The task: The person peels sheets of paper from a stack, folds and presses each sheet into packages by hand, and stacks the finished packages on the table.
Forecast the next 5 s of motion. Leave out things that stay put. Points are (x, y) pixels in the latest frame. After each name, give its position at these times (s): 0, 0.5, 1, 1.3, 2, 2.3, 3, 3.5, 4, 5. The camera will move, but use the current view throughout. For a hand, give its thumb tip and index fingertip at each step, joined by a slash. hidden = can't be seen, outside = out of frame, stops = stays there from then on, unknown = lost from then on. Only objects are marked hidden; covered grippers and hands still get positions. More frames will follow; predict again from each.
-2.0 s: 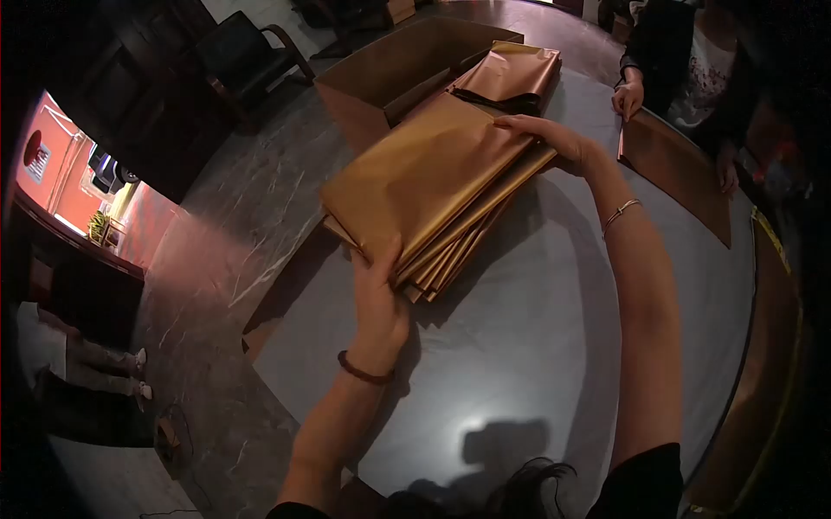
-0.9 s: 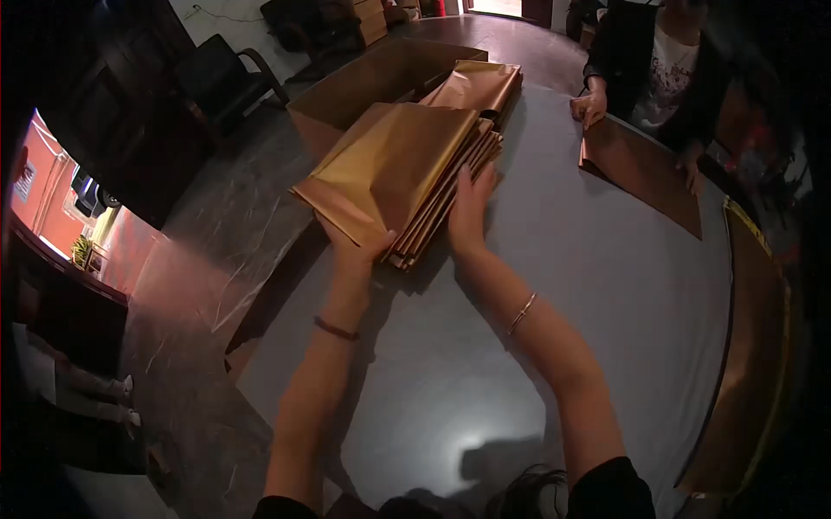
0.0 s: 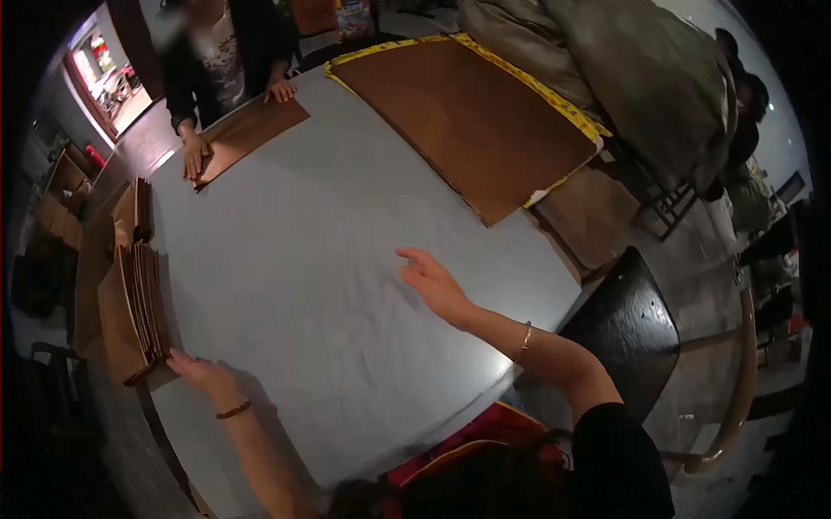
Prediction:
left hand: (174, 346)/(177, 354) (469, 208)/(470, 194) (490, 198)/(484, 189) (492, 202)/(485, 188) (471, 168)/(473, 167) (473, 165)/(470, 169) (475, 182)/(471, 163) (475, 164)/(470, 175) (479, 174)/(473, 177) (471, 192)/(481, 167)
right hand: (403, 271)/(399, 254) (513, 204)/(510, 196) (509, 202)/(505, 191) (511, 198)/(507, 191) (522, 177)/(527, 172) (506, 208)/(511, 196) (503, 170)/(506, 172) (506, 202)/(515, 194) (504, 183)/(510, 182) (513, 189)/(504, 180)

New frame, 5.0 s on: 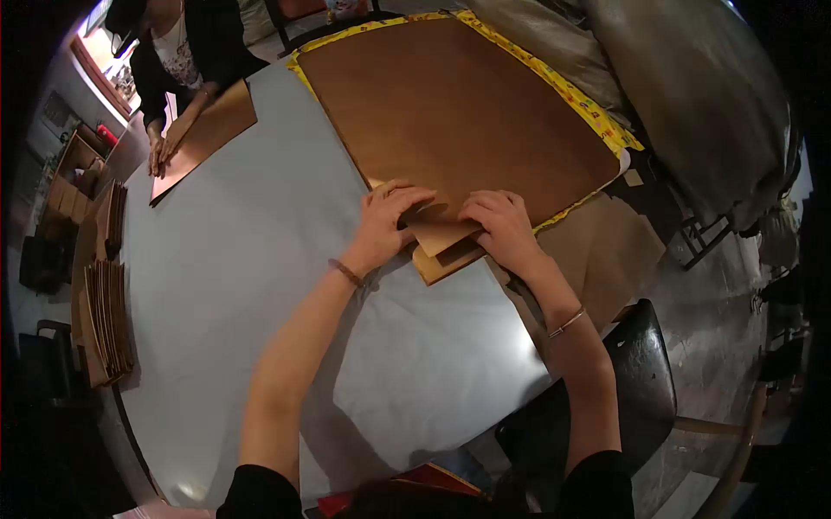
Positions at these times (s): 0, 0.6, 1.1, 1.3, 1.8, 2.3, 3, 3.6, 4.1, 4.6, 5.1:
large gold-and-brown paper sheet: (452, 119) (441, 121) (438, 117) (432, 116) (438, 141) (198, 407) (272, 402) (247, 419) (244, 415) (257, 411) (260, 433)
left hand: (413, 232)/(430, 198) (426, 243)/(447, 211) (410, 233)/(439, 216) (385, 216)/(422, 188) (321, 298)/(324, 280) unknown
right hand: (479, 229)/(464, 217) (455, 242)/(452, 177) (477, 234)/(459, 192) (477, 209)/(455, 190) (305, 183)/(288, 175) unknown

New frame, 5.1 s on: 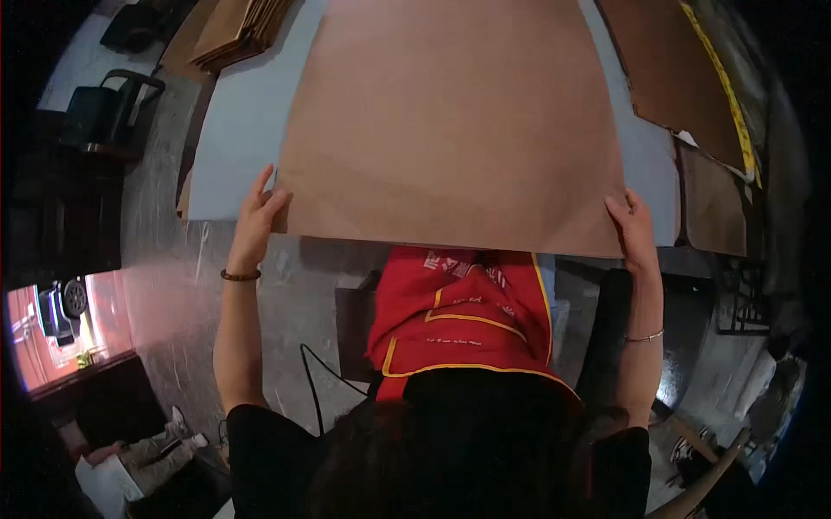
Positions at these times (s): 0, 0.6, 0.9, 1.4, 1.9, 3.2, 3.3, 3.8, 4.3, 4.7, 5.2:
large gold-and-brown paper sheet: (452, 110) (429, 112) (429, 117) (428, 110) (432, 114) (475, 101) (476, 101) (481, 106) stops
left hand: (280, 191)/(269, 170) (268, 203)/(270, 188) (265, 211)/(275, 198) (272, 214)/(283, 201) (282, 214)/(275, 199) (266, 208)/(269, 194) (266, 208)/(269, 193) (268, 209)/(271, 194) stops
right hand: (610, 193)/(608, 183) (615, 192)/(615, 181) (621, 210)/(624, 200) (632, 206)/(626, 200) (623, 217)/(628, 202) (622, 225)/(618, 209) (622, 226)/(621, 209) (619, 231)/(622, 218) (618, 232)/(619, 221) (608, 232)/(612, 221) (619, 229)/(623, 214)

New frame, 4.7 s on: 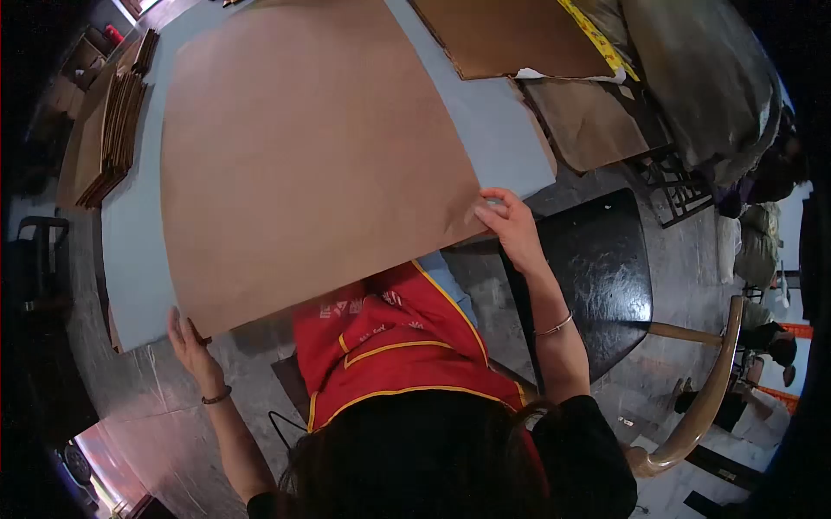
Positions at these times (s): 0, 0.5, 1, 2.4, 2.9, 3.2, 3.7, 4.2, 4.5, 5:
large gold-and-brown paper sheet: (305, 156) (305, 156) (305, 157) (292, 164) (287, 140) (296, 122) (303, 107) (277, 116) (267, 123) (257, 139)
left hand: (181, 319)/(174, 307) (182, 321)/(176, 308) (179, 322)/(175, 309) (264, 314)/(256, 289) (248, 287)/(251, 272) (238, 276)/(242, 264) (233, 266)/(231, 269) (215, 302)/(215, 287) (202, 312)/(201, 296) (204, 316)/(201, 296)
right hand: (477, 209)/(480, 195) (488, 200)/(489, 183) (486, 199)/(480, 183) (484, 184)/(488, 166) (492, 181)/(483, 164) (481, 167)/(480, 157) (473, 148)/(466, 148) (478, 166)/(473, 167) (482, 179)/(477, 176) (501, 201)/(493, 193)

